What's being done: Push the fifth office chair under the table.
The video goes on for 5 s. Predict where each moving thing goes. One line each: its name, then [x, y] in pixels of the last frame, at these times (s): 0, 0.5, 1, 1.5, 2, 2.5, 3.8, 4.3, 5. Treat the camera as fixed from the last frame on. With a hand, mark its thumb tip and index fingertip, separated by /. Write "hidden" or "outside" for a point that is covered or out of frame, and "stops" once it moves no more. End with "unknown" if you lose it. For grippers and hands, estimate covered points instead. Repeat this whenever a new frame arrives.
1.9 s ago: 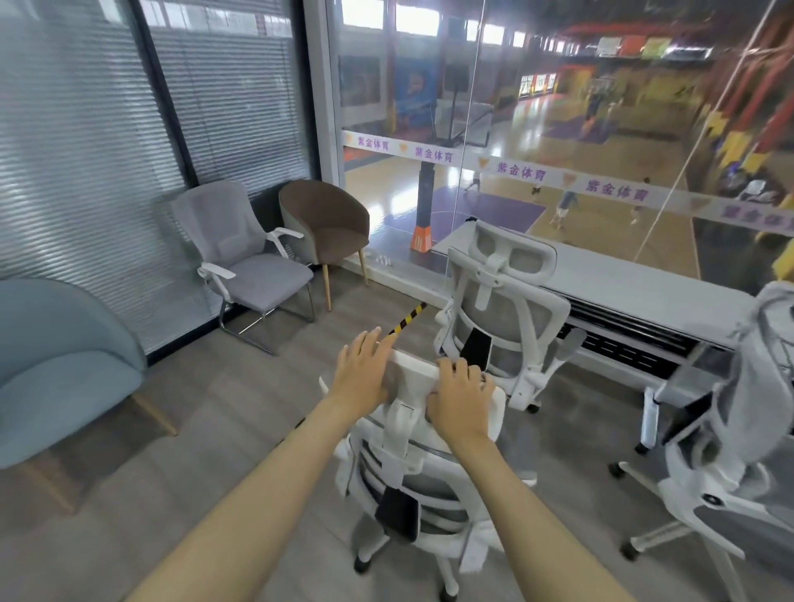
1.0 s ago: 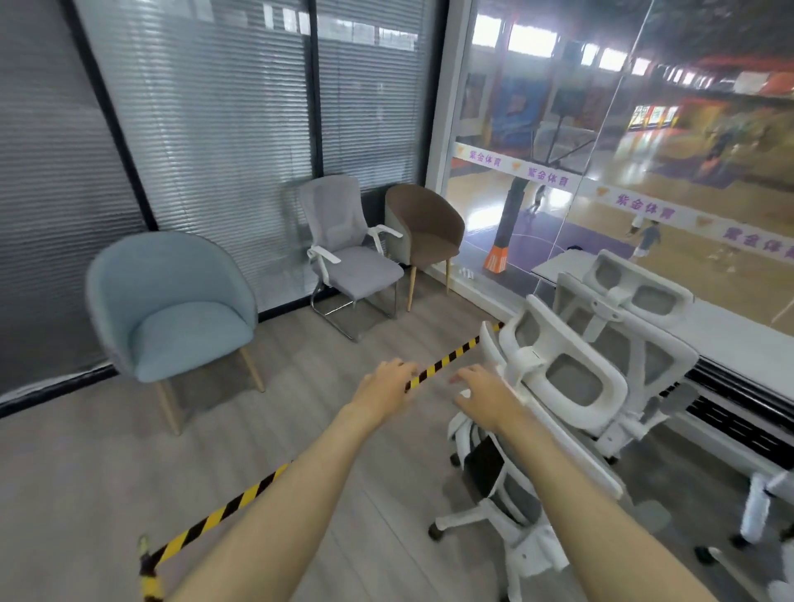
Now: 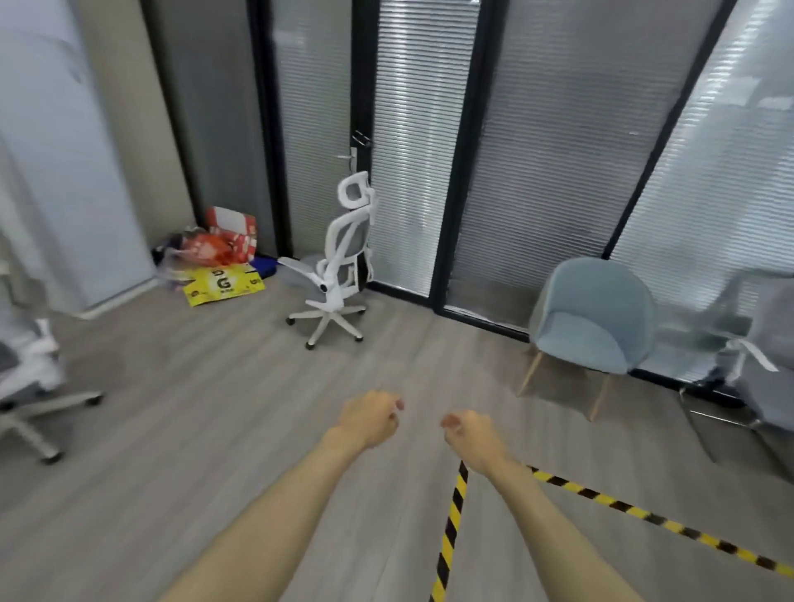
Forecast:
white mesh office chair with headrest: [20, 360] [20, 360] [20, 360] [20, 360] outside outside outside outside [53, 417]
left hand: [390, 416]/[399, 407] [93, 410]/[113, 401] outside outside outside outside outside outside/[20, 286] [49, 366]/[77, 358]
right hand: [448, 429]/[441, 427] [151, 388]/[148, 387] [12, 348]/[11, 350] outside outside outside outside [41, 307]/[39, 294] [96, 384]/[87, 372]

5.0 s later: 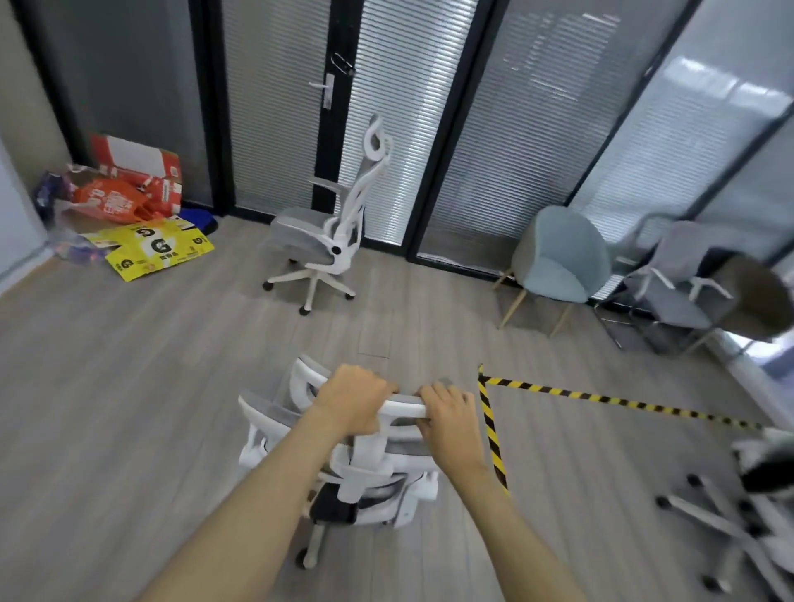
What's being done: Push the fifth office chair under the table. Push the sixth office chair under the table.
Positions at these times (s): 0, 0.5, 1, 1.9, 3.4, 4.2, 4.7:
white mesh office chair with headrest: [354, 465] [500, 506] [688, 582] outside outside hidden hidden
left hand: [370, 416]/[384, 399] [540, 464]/[553, 453] [746, 542]/[758, 541] outside outside [634, 378]/[635, 376] [478, 325]/[479, 321]
right hand: [422, 421]/[420, 412] [590, 492]/[589, 476] outside/[792, 567] outside outside [679, 372]/[664, 369] [517, 314]/[510, 317]

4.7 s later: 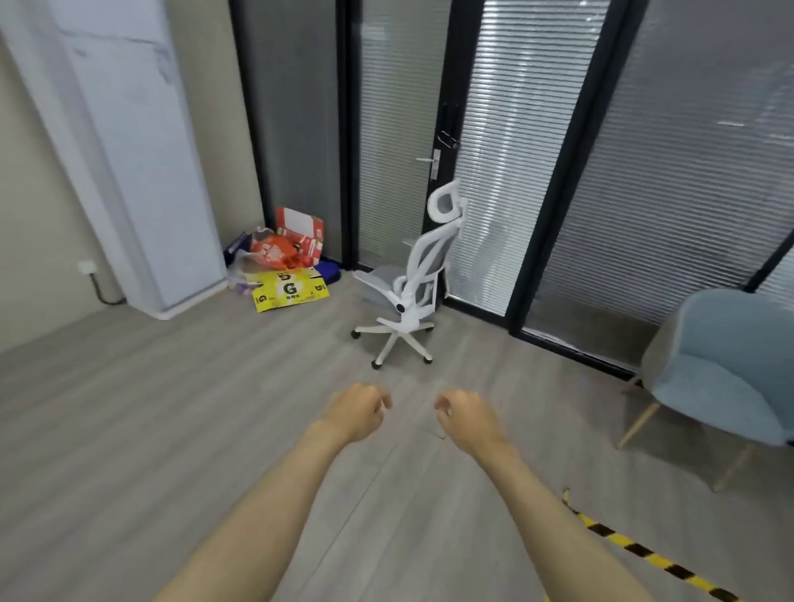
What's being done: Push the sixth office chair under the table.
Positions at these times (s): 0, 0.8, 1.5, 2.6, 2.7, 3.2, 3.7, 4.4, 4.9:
white mesh office chair with headrest: [416, 279] [416, 279] [416, 279] [432, 273] [432, 275] [434, 288] [443, 308] [450, 360] [434, 443]
left hand: [375, 409]/[389, 405] [358, 255]/[364, 259] [417, 207]/[422, 210] [454, 192]/[452, 190] [455, 195]/[454, 193] [467, 206]/[460, 209] [466, 222]/[463, 222] [462, 263]/[463, 260] [437, 342]/[447, 327]
right hand: [443, 409]/[440, 411] [404, 263]/[401, 268] [447, 211]/[446, 215] [455, 190]/[449, 190] [454, 190]/[450, 190] [470, 201]/[466, 200] [482, 224]/[479, 220] [482, 273]/[486, 268] [440, 341]/[465, 339]

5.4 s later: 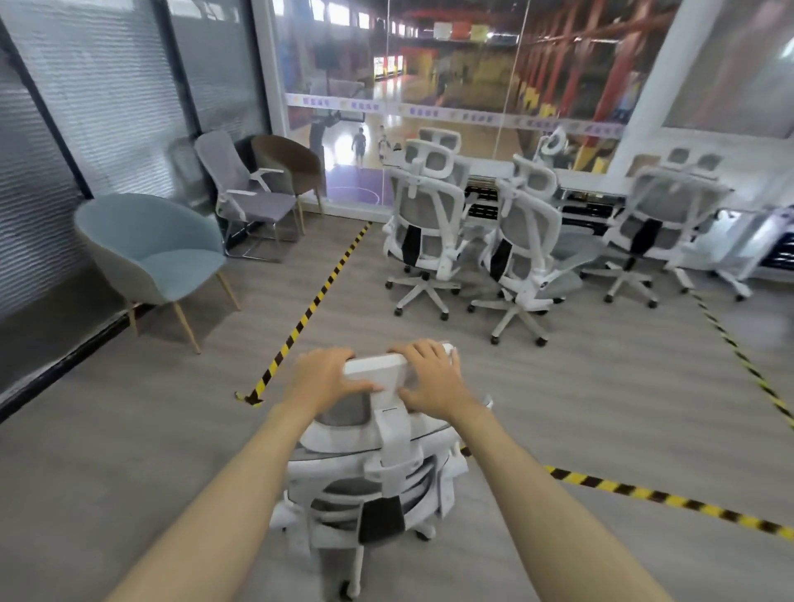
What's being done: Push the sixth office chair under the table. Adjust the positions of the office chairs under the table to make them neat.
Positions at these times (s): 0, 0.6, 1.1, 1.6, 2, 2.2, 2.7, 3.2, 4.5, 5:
white mesh office chair with headrest: [378, 472] [502, 459] [575, 426] [632, 384] [662, 355] [673, 338] [680, 310] [683, 284] [619, 229] [619, 229]
left hand: [386, 384]/[348, 375] [551, 371]/[512, 354] [644, 332]/[598, 315] [714, 294]/[677, 280] [735, 261]/[699, 251] [743, 247]/[709, 240] [754, 216]/[725, 213] [723, 206]/[724, 197] [661, 207]/[659, 211] [592, 216]/[598, 216]
right hand: [399, 390]/[391, 354] [581, 380]/[565, 355] [672, 350]/[660, 328] [724, 292]/[721, 288] [748, 258]/[748, 264] [757, 242]/[754, 250] [761, 217]/[761, 224] [755, 206]/[763, 197] [693, 219]/[692, 222] [620, 219]/[612, 222]

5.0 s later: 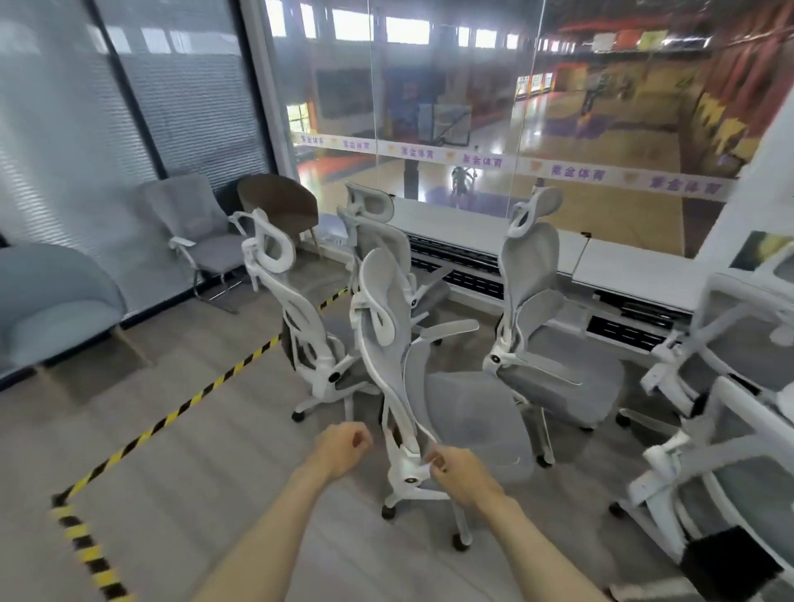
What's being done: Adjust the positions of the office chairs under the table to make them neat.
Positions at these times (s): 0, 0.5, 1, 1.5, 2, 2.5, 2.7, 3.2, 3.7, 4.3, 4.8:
white mesh office chair with headrest: [382, 252] [382, 252] [382, 252] [382, 252] [382, 252] [382, 252] [382, 252] [371, 259] [382, 265] [397, 263] [397, 262]
left hand: [365, 445]/[368, 452] [218, 376]/[227, 379] [200, 297]/[207, 298] [196, 249]/[201, 252] [223, 215]/[227, 218] [279, 190]/[280, 192] [299, 191]/[302, 194] [328, 198]/[337, 198] [343, 207]/[349, 210] [361, 205]/[368, 207] [361, 202]/[370, 204]
right hand: [437, 468]/[426, 465] [287, 388]/[281, 392] [244, 294]/[237, 295] [215, 246]/[211, 249] [232, 207]/[230, 209] [292, 193]/[291, 194] [313, 198]/[315, 197] [340, 204]/[353, 208] [359, 213]/[364, 211] [382, 211]/[394, 213] [385, 210]/[397, 211]

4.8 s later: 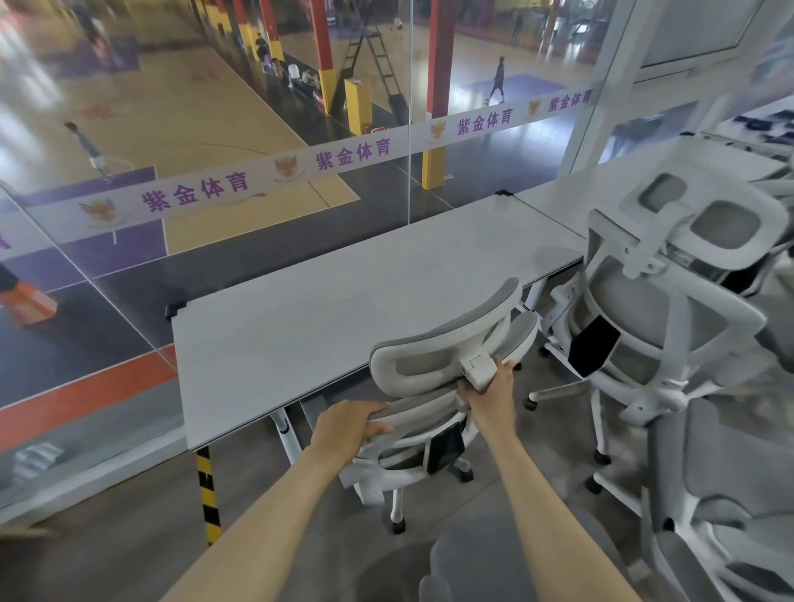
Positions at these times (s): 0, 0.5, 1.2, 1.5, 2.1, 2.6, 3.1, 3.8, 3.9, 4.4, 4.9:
white mesh office chair with headrest: [499, 562] [499, 562] [499, 562] [499, 562] [499, 562] [499, 562] outside outside outside outside outside
white mesh office chair with headrest: [428, 420] [429, 420] [417, 404] stops
left hand: [394, 424]/[389, 401] [373, 437]/[376, 422] [479, 573]/[492, 561] outside outside outside outside unknown
right hand: [458, 384]/[483, 363] [462, 404]/[487, 376] outside/[586, 587] outside outside outside outside outside outside outside outside

